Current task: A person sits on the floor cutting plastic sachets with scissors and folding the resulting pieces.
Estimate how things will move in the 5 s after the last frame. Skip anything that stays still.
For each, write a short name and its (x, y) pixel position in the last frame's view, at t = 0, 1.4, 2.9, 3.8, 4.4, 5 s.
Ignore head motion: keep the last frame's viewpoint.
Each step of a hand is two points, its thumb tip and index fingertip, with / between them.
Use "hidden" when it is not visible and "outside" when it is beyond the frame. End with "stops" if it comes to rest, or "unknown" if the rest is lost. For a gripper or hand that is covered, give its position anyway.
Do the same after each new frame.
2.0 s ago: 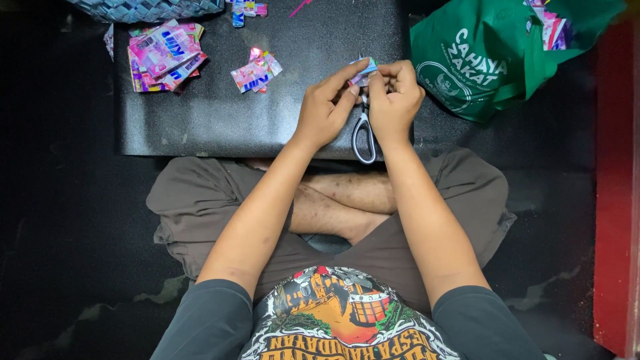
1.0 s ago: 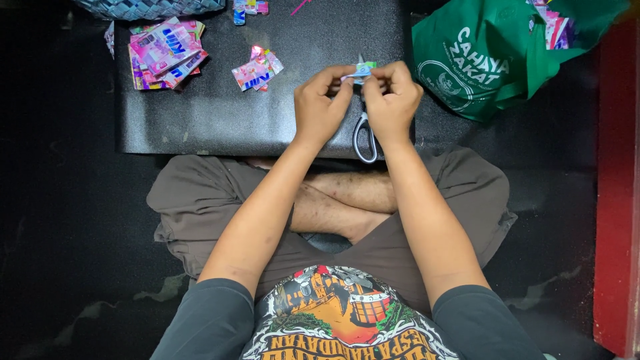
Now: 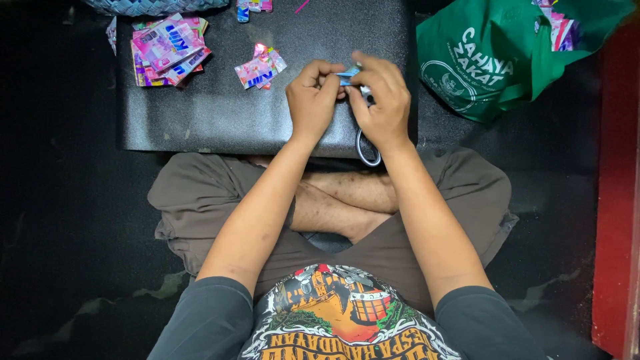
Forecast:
small colorful plastic sachet piece: (349, 76) (343, 68) (348, 83) (351, 81) (345, 83) (339, 84)
left hand: (333, 77)/(340, 70) (345, 75)/(342, 50) (341, 86)/(335, 86) (347, 90)/(343, 79) (338, 88)/(335, 87) (326, 89)/(325, 84)
right hand: (350, 86)/(355, 79) (356, 81)/(356, 70) (348, 90)/(356, 90) (356, 87)/(360, 71) (348, 87)/(354, 92) (350, 87)/(348, 86)

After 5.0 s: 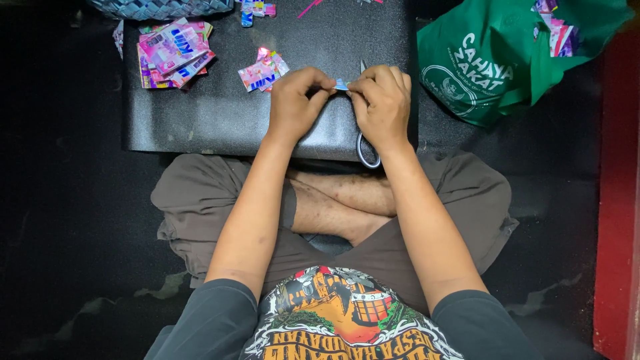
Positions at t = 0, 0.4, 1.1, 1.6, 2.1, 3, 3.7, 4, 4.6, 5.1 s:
left hand: (328, 91)/(327, 86) (329, 90)/(328, 75) (333, 91)/(333, 86) (337, 92)/(332, 86) (333, 93)/(333, 90) (338, 98)/(336, 84) (343, 94)/(339, 87) (338, 87)/(333, 91) (329, 78)/(328, 80) (332, 79)/(329, 81)
right hand: (352, 89)/(350, 89) (357, 87)/(356, 86) (355, 89)/(355, 86) (356, 88)/(355, 85) (345, 90)/(346, 84) (347, 88)/(347, 86) (351, 89)/(351, 86) (350, 89)/(349, 84) (361, 77)/(355, 72) (358, 82)/(357, 88)

